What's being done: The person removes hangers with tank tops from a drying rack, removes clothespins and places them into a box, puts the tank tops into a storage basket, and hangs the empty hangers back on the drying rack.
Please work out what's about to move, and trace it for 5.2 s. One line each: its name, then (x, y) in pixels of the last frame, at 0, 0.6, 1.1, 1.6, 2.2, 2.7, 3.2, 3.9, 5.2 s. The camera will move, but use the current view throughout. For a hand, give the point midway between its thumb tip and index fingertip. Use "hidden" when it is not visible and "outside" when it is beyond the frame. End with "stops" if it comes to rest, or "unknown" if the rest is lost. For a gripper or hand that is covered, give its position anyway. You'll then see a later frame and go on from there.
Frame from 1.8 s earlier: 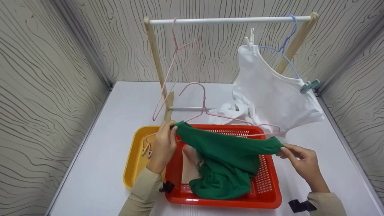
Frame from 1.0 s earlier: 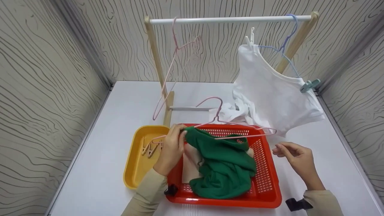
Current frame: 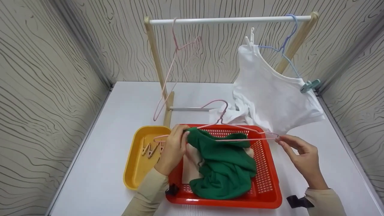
pink wire hanger: (220, 125) (226, 127) (228, 127) (227, 127) (230, 126) (235, 125) (244, 126) (257, 119) (243, 103)
left hand: (196, 135) (200, 133) (203, 132) (202, 132) (200, 131) (195, 130) (190, 128) (184, 133) (198, 143)
right hand: (284, 146) (277, 142) (277, 148) (277, 151) (282, 149) (289, 151) (299, 153) (308, 153) (291, 142)

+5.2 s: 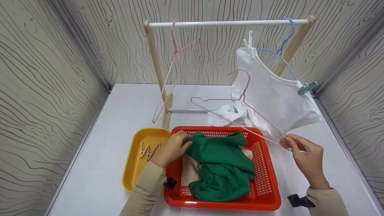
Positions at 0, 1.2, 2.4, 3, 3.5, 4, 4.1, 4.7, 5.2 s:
pink wire hanger: (241, 105) (235, 60) (223, 59) (210, 59) (198, 61) (194, 63) (194, 63) (189, 64) (189, 64)
left hand: (197, 145) (204, 149) (205, 152) (206, 153) (206, 154) (207, 154) (207, 154) (208, 153) (210, 152)
right hand: (289, 143) (279, 107) (257, 98) (241, 99) (228, 103) (224, 109) (225, 110) (232, 113) (243, 114)

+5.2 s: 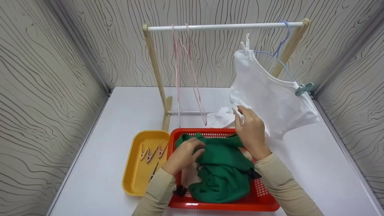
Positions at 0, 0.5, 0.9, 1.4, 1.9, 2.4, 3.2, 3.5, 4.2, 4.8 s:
white tank top: (266, 101) (266, 101) (266, 101) (266, 101) (266, 101) (266, 101) (262, 100) (261, 100) stops
right hand: (241, 115) (256, 115) (269, 113) (287, 109) (302, 106) (311, 103) (306, 101) (306, 102) (304, 103) (304, 106)

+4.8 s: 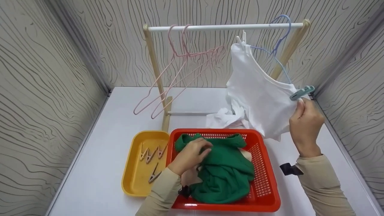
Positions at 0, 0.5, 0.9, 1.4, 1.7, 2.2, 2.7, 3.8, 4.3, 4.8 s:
blue wire hanger: (273, 53) (273, 53) (269, 55) (269, 55) (269, 55) (268, 56) (268, 56) (272, 57) (277, 54) (282, 52)
white clothespin: (242, 40) (243, 39) (239, 40) (239, 39) (237, 40) (237, 40) (236, 40) (240, 41) (243, 37) (247, 32)
teal clothespin: (302, 93) (301, 95) (299, 97) (299, 98) (298, 98) (298, 99) (298, 100) (302, 101) (306, 101) (312, 100)
left hand: (216, 154) (224, 148) (229, 140) (232, 131) (231, 127) (232, 127) (229, 128) (228, 116) (228, 107) (228, 99)
right hand: (304, 107) (303, 109) (300, 111) (300, 111) (299, 112) (298, 113) (298, 113) (302, 115) (306, 114) (312, 113)

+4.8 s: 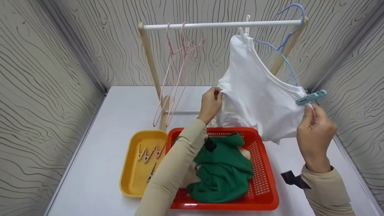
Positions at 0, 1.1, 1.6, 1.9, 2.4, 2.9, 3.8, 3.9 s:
white tank top: (258, 96) (250, 100) (248, 102) (247, 102) (247, 102) (248, 101) (254, 91) (252, 93)
blue wire hanger: (280, 50) (274, 52) (271, 54) (270, 54) (269, 55) (269, 54) (279, 46) (275, 47)
white clothespin: (245, 29) (234, 34) (231, 37) (230, 37) (230, 37) (230, 35) (236, 18) (233, 22)
left hand: (226, 98) (225, 107) (219, 129) (219, 134) (218, 135) (222, 120) (231, 106) (231, 107)

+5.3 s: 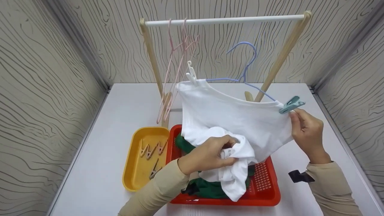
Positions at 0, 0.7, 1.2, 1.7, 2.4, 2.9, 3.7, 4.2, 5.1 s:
white tank top: (234, 126) (231, 128) (227, 133) (225, 136) (225, 137) (226, 138) (228, 142) stops
blue wire hanger: (243, 81) (239, 86) (236, 90) (235, 92) (236, 94) (238, 94) (243, 102) (241, 104) (239, 105)
white clothespin: (191, 73) (189, 79) (182, 85) (180, 88) (180, 89) (181, 90) (180, 99) (178, 102) (177, 105)
teal clothespin: (292, 105) (289, 110) (288, 111) (288, 112) (289, 114) (291, 115) (297, 120) (296, 120) (293, 120)
left hand: (240, 159) (229, 157) (226, 169) (215, 178) (214, 179) (209, 154) (181, 119) (181, 110) (183, 112)
right hand: (295, 117) (291, 121) (290, 122) (290, 125) (291, 126) (292, 127) (298, 128) (295, 129) (293, 130)

